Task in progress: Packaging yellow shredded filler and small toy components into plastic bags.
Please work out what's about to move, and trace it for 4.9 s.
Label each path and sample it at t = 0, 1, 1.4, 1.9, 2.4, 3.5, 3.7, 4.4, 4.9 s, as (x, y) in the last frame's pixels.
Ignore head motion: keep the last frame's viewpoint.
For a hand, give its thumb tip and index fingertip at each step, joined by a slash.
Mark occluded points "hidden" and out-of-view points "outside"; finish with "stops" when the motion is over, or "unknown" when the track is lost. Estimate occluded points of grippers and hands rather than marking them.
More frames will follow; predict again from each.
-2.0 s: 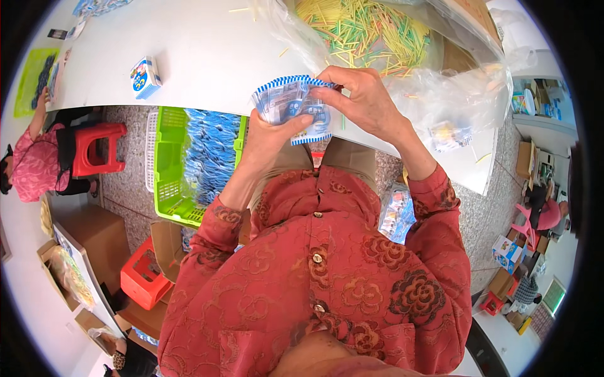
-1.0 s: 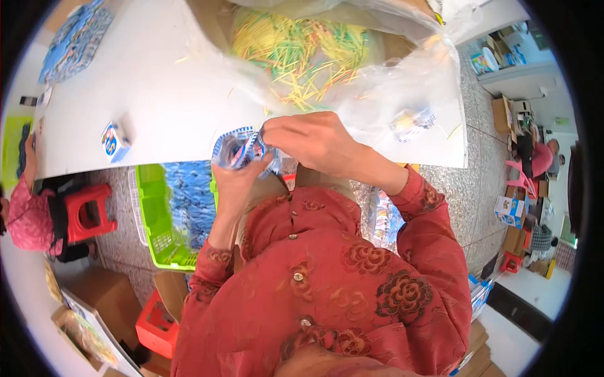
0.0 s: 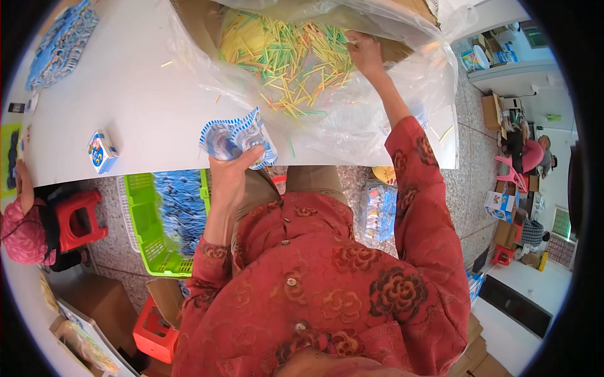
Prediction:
stack of empty blue-striped plastic bags: (220, 139) (217, 144) (220, 143) (241, 132) (247, 132) (246, 123) (250, 104) (256, 91) (265, 86)
blue-striped plastic bag: (255, 138) (251, 143) (254, 142) (269, 134) (273, 135) (272, 127) (278, 109) (276, 86) (282, 71)
bunch of yellow and green sticks: hidden hidden (324, 49) (321, 75) (309, 118) (294, 97) (300, 75) (290, 63) (291, 54)
left hand: (261, 148)/(245, 127) (257, 155)/(238, 132) (260, 149)/(243, 129) (274, 143)/(262, 125) (279, 145)/(265, 127) (278, 134)/(268, 125) (280, 121)/(270, 111) (280, 103)/(271, 99) (279, 97)/(271, 86)
right hand: (348, 41)/(348, 33) (341, 39)/(344, 20) (315, 57)/(318, 51) (307, 87)/(304, 81) (289, 126)/(289, 116) (285, 107)/(282, 106) (290, 82)/(277, 83) (285, 64)/(268, 68) (289, 59)/(268, 65)

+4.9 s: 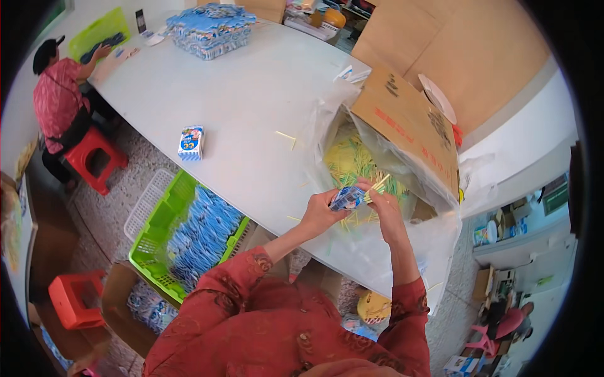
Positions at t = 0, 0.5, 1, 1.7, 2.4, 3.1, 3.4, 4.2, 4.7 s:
stack of empty blue-striped plastic bags: (343, 199) (325, 186) (309, 182) (297, 181) (301, 184) (325, 212) (320, 215) (322, 218) (330, 230)
blue-striped plastic bag: (359, 196) (339, 181) (324, 179) (319, 191) (345, 215) (395, 275) (392, 272) (403, 272) (408, 274)
bunch of yellow and green sticks: (374, 188) (349, 174) (333, 174) (322, 184) (342, 220) (394, 275) (390, 270) hidden hidden
left hand: (348, 211)/(346, 201) (330, 201)/(329, 187) (315, 196)/(312, 186) (311, 199)/(310, 190) (310, 191)/(314, 186) (332, 220)/(333, 216) (326, 222)/(327, 217) (330, 230)/(330, 221) (337, 245)/(339, 235)
right hand: (372, 191)/(356, 187) (350, 168)/(335, 165) (333, 166)/(322, 159) (336, 170)/(329, 161) (362, 218)/(361, 214) (399, 281)/(403, 280) (397, 272)/(408, 271) (403, 276)/(410, 273) (346, 240)/(351, 236)

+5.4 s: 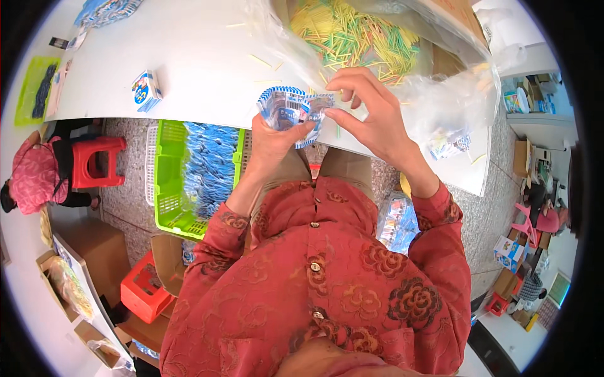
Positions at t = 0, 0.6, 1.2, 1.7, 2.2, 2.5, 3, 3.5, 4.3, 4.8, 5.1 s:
stack of empty blue-striped plastic bags: (280, 107) (272, 111) (284, 107) (299, 114) (271, 112) (259, 113) (260, 112) (257, 112) (263, 112) (270, 100) (284, 97)
blue-striped plastic bag: (314, 115) (304, 138) (311, 132) (322, 124) (298, 115) (287, 115) (288, 115) (286, 114) (292, 115) (301, 105) (313, 102)
bunch of yellow and green sticks: hidden hidden hidden hidden hidden hidden hidden hidden (379, 41) (368, 65) (382, 60)
left hand: (312, 125)/(304, 109) (302, 123)/(293, 103) (311, 124)/(304, 108) (317, 129)/(313, 115) (297, 124)/(291, 110) (287, 123)/(279, 108) (288, 123)/(280, 108) (286, 121)/(278, 105) (293, 123)/(284, 108) (303, 113)/(293, 97) (313, 109)/(305, 94)
right hand: (332, 107)/(333, 92) (314, 127)/(318, 123) (321, 130)/(324, 122) (331, 131)/(337, 129) (354, 64)/(351, 62) (376, 60)/(366, 50) (360, 60)/(351, 55) (357, 62)/(355, 58) (371, 42)/(374, 43) (358, 67)/(363, 62) (371, 61)/(367, 57)

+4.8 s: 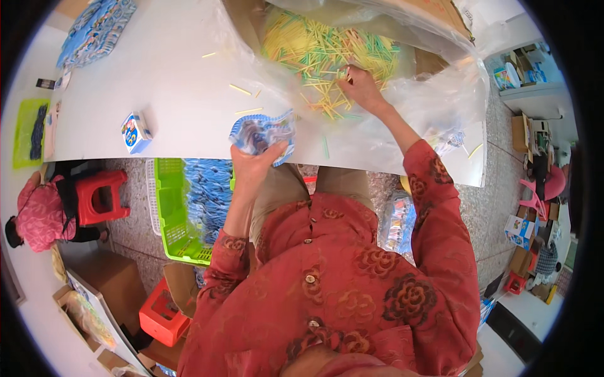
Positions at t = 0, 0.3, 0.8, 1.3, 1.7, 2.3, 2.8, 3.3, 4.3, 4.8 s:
stack of empty blue-striped plastic bags: (250, 135) (263, 130) (275, 124) (280, 120) (283, 102) (290, 85) (286, 84) (282, 92) (243, 115) (247, 120)
blue-striped plastic bag: (280, 135) (292, 130) (302, 129) (306, 125) (309, 106) (316, 91) (312, 89) (312, 95) (298, 107) (307, 116)
bunch of yellow and green sticks: (345, 74) (355, 73) (329, 107) (324, 105) (330, 76) (328, 69) (318, 70) (313, 82) (297, 118) (303, 127)
left hand: (283, 143)/(272, 127) (293, 137)/(283, 123) (302, 139)/(295, 124) (303, 138)/(295, 122) (304, 118)/(297, 105) (310, 103)/(304, 88) (309, 99)/(303, 85) (312, 110)/(303, 89) (277, 125)/(266, 107) (281, 132)/(272, 114)
right hand: (336, 79)/(340, 72) (344, 77)/(340, 72) (316, 114)/(314, 105) (317, 116)/(313, 106) (321, 84)/(319, 79) (325, 65)/(315, 67) (321, 54)/(299, 56) (318, 64)/(295, 57) (313, 104)/(304, 101) (307, 123)/(299, 111)

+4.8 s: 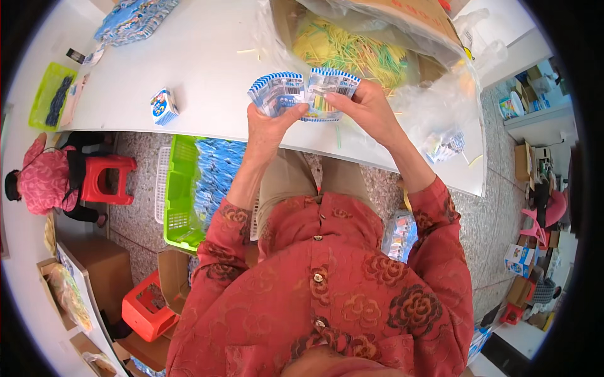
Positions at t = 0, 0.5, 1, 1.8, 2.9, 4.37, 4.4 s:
stack of empty blue-striped plastic bags: (277, 93) (276, 98) (238, 118) (279, 124) (280, 130) (274, 125) (274, 125)
blue-striped plastic bag: (327, 94) (322, 103) (317, 112) (307, 109) (307, 104) (300, 92) (300, 93)
bunch of yellow and green sticks: (324, 103) (320, 109) (315, 114) (309, 120) hidden hidden hidden
left hand: (305, 106)/(298, 92) (299, 111)/(294, 99) (257, 123)/(255, 118) (296, 134)/(294, 123) (298, 131)/(296, 121) (296, 129)/(294, 118) (295, 128)/(292, 118)
right hand: (327, 98)/(321, 91) (319, 105)/(314, 99) (316, 115)/(315, 107) (307, 110)/(304, 110) (368, 81)/(364, 79) (321, 94)/(309, 83) (321, 93)/(310, 82)

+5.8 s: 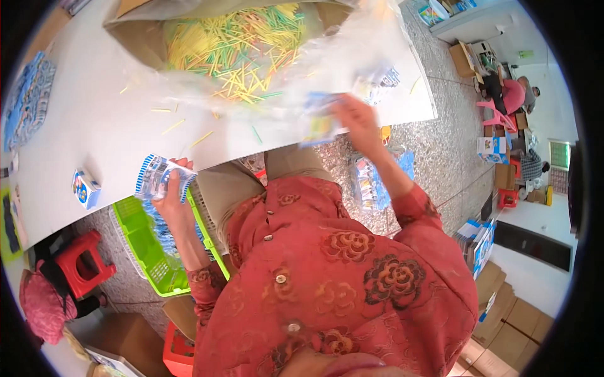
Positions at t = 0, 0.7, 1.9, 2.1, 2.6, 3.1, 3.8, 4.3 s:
stack of empty blue-striped plastic bags: (161, 178) (194, 145) (188, 155) (187, 157) (187, 161) (178, 162) (185, 160) (196, 156)
blue-striped plastic bag: (319, 120) (365, 85) stops
blue-striped plastic bag: hidden hidden (226, 153) (222, 150) (220, 152) (209, 149) (211, 145) (218, 138)
left hand: (173, 172)/(168, 162) (215, 145)/(208, 133) (219, 155)/(210, 140) (218, 156)/(206, 141) (218, 159)/(207, 147) (208, 154)/(195, 147) (214, 155)/(201, 149) (220, 152)/(209, 145)
right hand: (332, 107)/(323, 104) (372, 85)/(378, 73) (227, 132)/(235, 123) (224, 135)/(229, 125) (217, 140)/(217, 130) (219, 136)/(200, 121) (224, 148)/(215, 142) (223, 143)/(217, 136)

